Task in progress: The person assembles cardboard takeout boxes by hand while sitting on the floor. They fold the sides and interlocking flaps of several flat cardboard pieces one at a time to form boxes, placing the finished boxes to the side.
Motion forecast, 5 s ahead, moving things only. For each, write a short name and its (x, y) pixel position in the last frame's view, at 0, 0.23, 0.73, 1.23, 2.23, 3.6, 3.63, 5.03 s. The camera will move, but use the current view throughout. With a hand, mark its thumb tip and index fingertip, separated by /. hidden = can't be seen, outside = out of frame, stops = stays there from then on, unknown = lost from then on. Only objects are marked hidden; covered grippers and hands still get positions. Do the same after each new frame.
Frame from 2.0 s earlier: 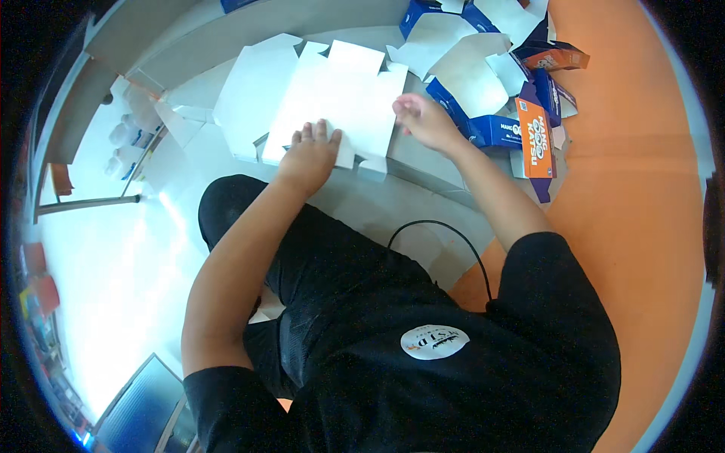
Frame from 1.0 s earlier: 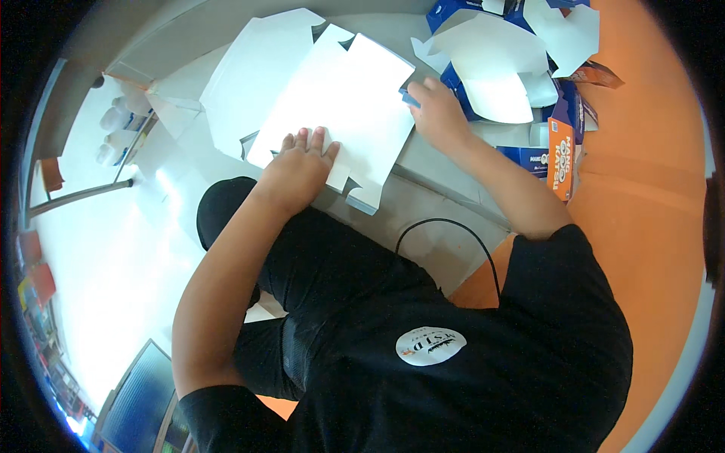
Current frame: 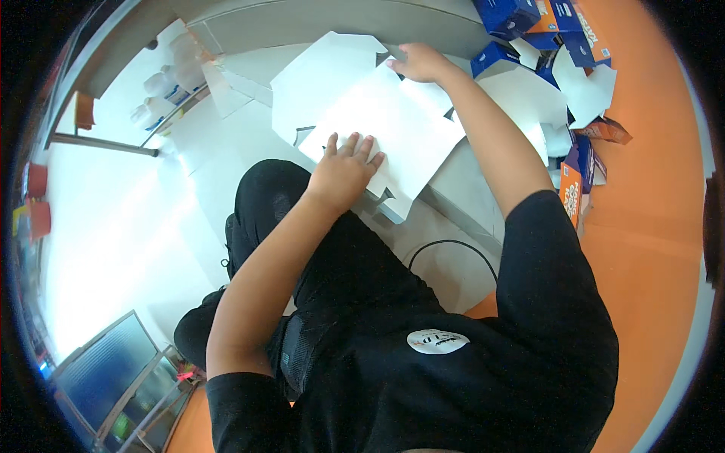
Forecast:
blue and orange cardboard takeout box: (372, 119) (368, 125) (381, 127) (388, 127) (382, 131) (91, 243) (98, 252) (119, 285)
stack of flat white box blanks: (372, 122) (366, 128) (381, 130) (390, 128) (396, 131) stops
left hand: (360, 169)/(377, 148) (331, 174)/(310, 136) (325, 131)/(324, 141) (334, 123)/(318, 136) (339, 116)/(326, 117) (145, 264)/(139, 235) (136, 270)/(131, 243) (134, 302)/(132, 270)
right hand: (388, 61)/(401, 44) (379, 75)/(398, 64) (397, 75)/(407, 68) (411, 87)/(422, 77) (406, 83)/(419, 74) (210, 311)/(166, 294) (211, 310)/(166, 297) (206, 269)/(174, 297)

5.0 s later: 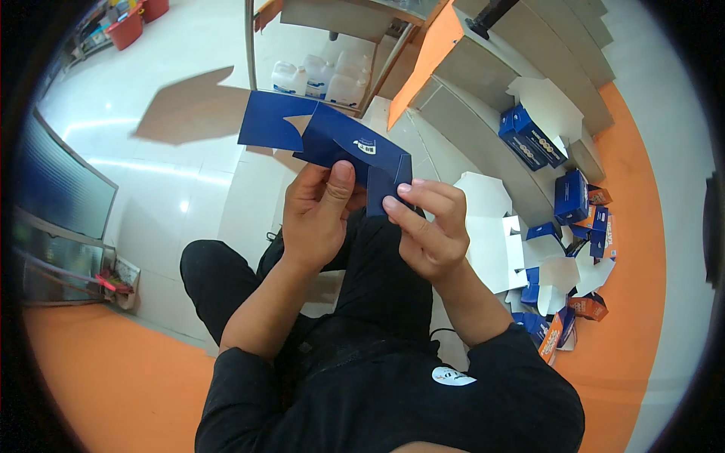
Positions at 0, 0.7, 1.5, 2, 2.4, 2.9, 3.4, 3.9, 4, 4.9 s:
blue and orange cardboard takeout box: (323, 138) (340, 154) (391, 204) (393, 199) (400, 201) (400, 188) (398, 189) (409, 191) (408, 190) (409, 137)
left hand: (340, 163)/(356, 148) (367, 172)/(378, 162) (377, 209)/(382, 204) (387, 214)/(394, 208) (383, 226)/(390, 197) (380, 214)/(377, 202) (378, 212)/(384, 206) (382, 205)/(399, 188) (388, 207)/(403, 186) (337, 177)/(327, 152)
right hand: (406, 212)/(388, 200) (395, 192)/(401, 168) (441, 202)/(441, 189) (422, 218)/(429, 208) (431, 219)/(433, 210) (422, 222)/(422, 215) (412, 229)/(410, 222) (423, 223)/(426, 215) (420, 223)/(424, 216) (491, 174)/(476, 159)

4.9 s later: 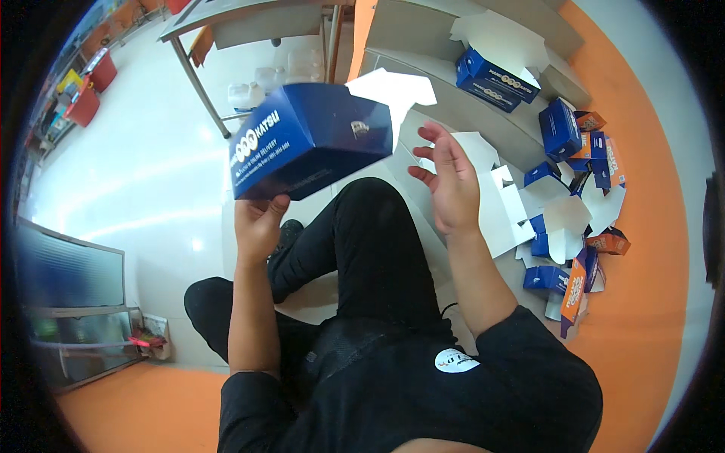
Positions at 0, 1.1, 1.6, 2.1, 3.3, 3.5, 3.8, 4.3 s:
blue and orange cardboard takeout box: (321, 134) (370, 166) (343, 192) (643, 182) (631, 239) stops
blue and orange cardboard takeout box: (489, 195) (489, 195) (489, 195) (489, 195) (499, 192) (506, 185) (440, 181) (356, 200)
left hand: (286, 190)/(272, 168) (342, 211)/(322, 163) (328, 220)/(313, 179) (357, 220)/(337, 168) (367, 222)/(363, 202) (311, 166)/(303, 162) (352, 195)/(366, 184) (317, 194)/(303, 188)
right hand: (444, 134)/(426, 122) (385, 163)/(393, 151) (362, 225)/(364, 172) (566, 186)/(593, 182) (549, 184)/(554, 175) (563, 183)/(565, 177) (529, 163)/(528, 157) (394, 216)/(386, 207)

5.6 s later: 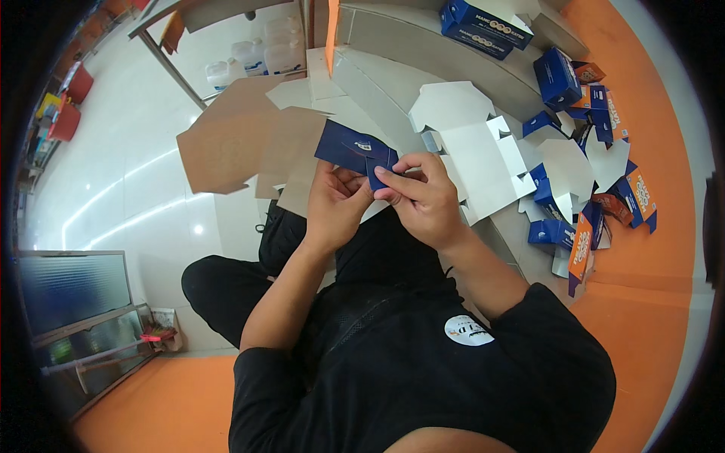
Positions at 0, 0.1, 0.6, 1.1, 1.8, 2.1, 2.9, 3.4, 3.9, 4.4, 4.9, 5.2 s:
blue and orange cardboard takeout box: (312, 153) (316, 147) (361, 196) (351, 182) (353, 181) (344, 182) (349, 182) (350, 160) (350, 150) (352, 148) (359, 136) (350, 126)
left hand: (378, 175)/(363, 146) (378, 175)/(361, 145) (346, 250)/(366, 206) (358, 209)/(359, 204) (367, 215)/(374, 209) (374, 218)/(382, 211) (370, 219)/(378, 210) (353, 223)/(363, 185) (348, 191)/(345, 184) (356, 195)/(358, 193) (375, 198)/(372, 169) (346, 183)/(333, 161)
right hand: (376, 193)/(377, 170) (377, 188)/(380, 166) (415, 136)/(416, 136) (441, 240)/(429, 210) (415, 208)/(420, 202) (406, 217)/(408, 212) (409, 208)/(412, 204) (414, 191)/(419, 186) (401, 193)/(401, 191) (396, 197)/(393, 196) (384, 193)/(382, 179) (466, 139)/(464, 125)

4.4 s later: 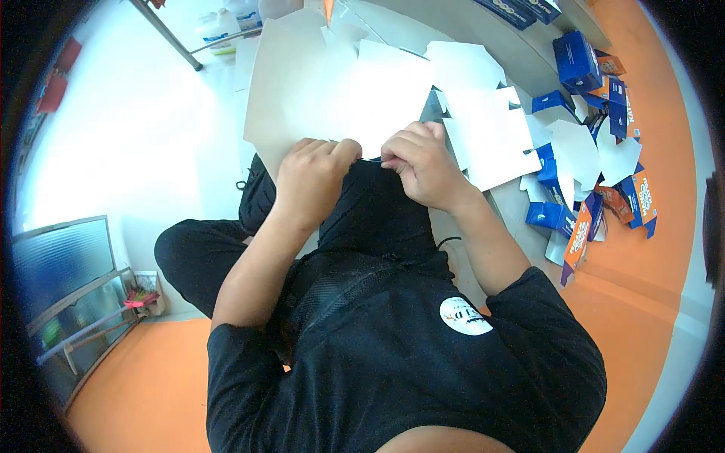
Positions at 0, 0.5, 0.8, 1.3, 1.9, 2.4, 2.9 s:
blue and orange cardboard takeout box: (346, 100) (354, 87) (347, 74) (380, 90) (386, 54) (432, 51) (509, 104)
left hand: (347, 152)/(350, 151) (368, 157)/(367, 125) (337, 139)/(323, 113) (331, 156)/(316, 92) (332, 137)/(341, 86) (374, 99)/(415, 73) (452, 123)/(490, 114)
right hand: (392, 157)/(389, 156) (379, 152)/(378, 137) (480, 103)/(479, 88) (442, 75)/(432, 67) (402, 76)/(422, 61) (461, 78)/(461, 49) (527, 123)/(532, 113)

